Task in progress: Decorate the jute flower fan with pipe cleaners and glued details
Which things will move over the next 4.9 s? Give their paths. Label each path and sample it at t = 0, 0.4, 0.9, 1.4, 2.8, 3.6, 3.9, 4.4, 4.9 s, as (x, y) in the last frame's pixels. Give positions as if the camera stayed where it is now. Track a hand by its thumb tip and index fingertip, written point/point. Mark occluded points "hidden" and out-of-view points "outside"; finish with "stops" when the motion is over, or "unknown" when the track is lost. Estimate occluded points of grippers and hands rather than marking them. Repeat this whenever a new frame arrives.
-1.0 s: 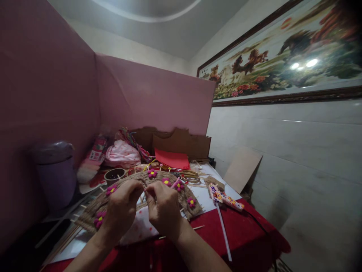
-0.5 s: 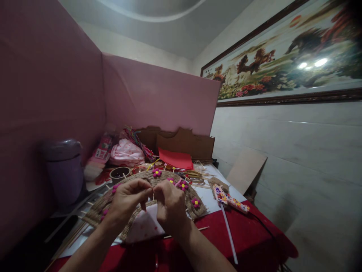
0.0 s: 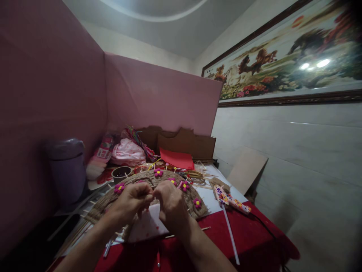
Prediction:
pink pipe cleaner: (154, 193) (190, 185) (157, 186) (156, 187) (156, 187) (159, 188) (158, 186) (187, 183) (179, 179)
left hand: (157, 197)/(149, 201) (156, 192)/(155, 194) (153, 192)/(159, 190) (153, 191)/(157, 194) (159, 186)/(158, 193) (158, 188)/(160, 193) (158, 187)/(158, 192) (156, 187)/(156, 192) (157, 190)/(153, 198)
right hand: (161, 198)/(154, 199) (164, 193)/(158, 195) (164, 190)/(158, 190) (163, 192)/(159, 195) (162, 191)/(157, 193) (164, 189)/(160, 191) (165, 189)/(160, 192) (162, 193)/(156, 194) (163, 190)/(158, 194)

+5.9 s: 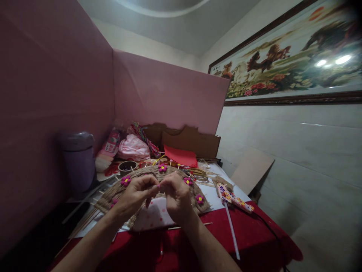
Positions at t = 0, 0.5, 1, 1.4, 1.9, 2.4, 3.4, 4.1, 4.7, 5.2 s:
pink pipe cleaner: (159, 186) (160, 172) (162, 158) (165, 173) (160, 172) (160, 172) (160, 176) (162, 174) stops
left hand: (161, 185)/(158, 190) (163, 175)/(160, 177) (164, 162)/(161, 161) (164, 176)/(162, 174) (162, 175)/(160, 174) (160, 174)/(157, 173) (161, 178)/(161, 179) (160, 176)/(165, 175) (160, 178)/(163, 180) (163, 174)/(161, 180)
right hand: (166, 185)/(162, 191) (167, 176)/(161, 178) (168, 161)/(164, 162) (169, 175)/(165, 179) (165, 175)/(160, 177) (164, 177)/(160, 179) (166, 179)/(161, 178) (165, 174)/(163, 176) stops

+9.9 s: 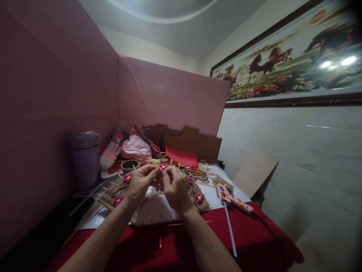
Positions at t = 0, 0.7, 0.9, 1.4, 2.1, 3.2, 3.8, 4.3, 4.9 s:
pink pipe cleaner: (162, 171) (162, 169) (161, 169) (160, 167) (170, 162) (168, 158) (167, 158) (190, 150) (187, 151)
gold-handled scissors: (198, 174) (198, 174) (198, 174) (198, 174) (198, 174) (190, 169) (216, 159) (207, 162) (193, 167)
left hand: (161, 168)/(161, 172) (161, 169)/(162, 171) (161, 170)/(162, 171) (159, 168)/(160, 174) (157, 166)/(155, 168) (153, 164)/(151, 166) (153, 163)/(151, 166) (174, 154)/(171, 156) unknown
right hand: (164, 172)/(164, 176) (165, 173)/(163, 176) (166, 173)/(162, 175) (165, 173)/(161, 173) (175, 167)/(172, 156) (200, 176)/(195, 171) (227, 168)/(222, 158) unknown

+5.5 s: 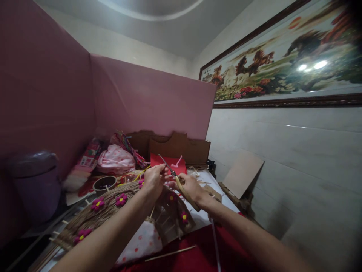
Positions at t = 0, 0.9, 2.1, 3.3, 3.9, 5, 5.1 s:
pink pipe cleaner: (166, 168) (148, 187) (155, 202) (158, 208) (158, 211) (167, 218) (167, 218)
floral hot glue gun: (214, 216) (214, 216) (214, 216) (214, 216) (214, 216) (216, 207) (215, 207)
left hand: (167, 165)/(166, 167) (150, 189)/(149, 188) (154, 202)/(154, 208) (159, 208)/(159, 216) (159, 213)/(158, 217) (167, 214)/(164, 219) (166, 213)/(164, 218)
right hand: (170, 182)/(177, 184) (178, 176)/(176, 175) (154, 207)/(156, 202) (164, 210)/(157, 213) (164, 212)/(157, 218) (222, 215)/(212, 201) (222, 215)/(211, 201)

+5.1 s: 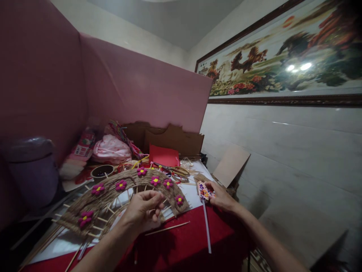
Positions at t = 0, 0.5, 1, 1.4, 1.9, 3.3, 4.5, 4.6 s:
pink pipe cleaner: (165, 199) (164, 198) (164, 198) (176, 178) (180, 180) stops
floral hot glue gun: (206, 192) (210, 186) (222, 174) (218, 177) (209, 188) (206, 189) (211, 186) (211, 186)
left hand: (164, 195)/(162, 199) (165, 195)/(162, 199) (166, 196)/(163, 200) (176, 178)/(176, 182) (179, 180)/(178, 183) (183, 183)/(178, 186) stops
right hand: (212, 198)/(203, 186) (210, 190)/(208, 182) (221, 174)/(219, 175) (212, 180)/(211, 186) (202, 193)/(209, 205) (200, 198)/(201, 203) unknown

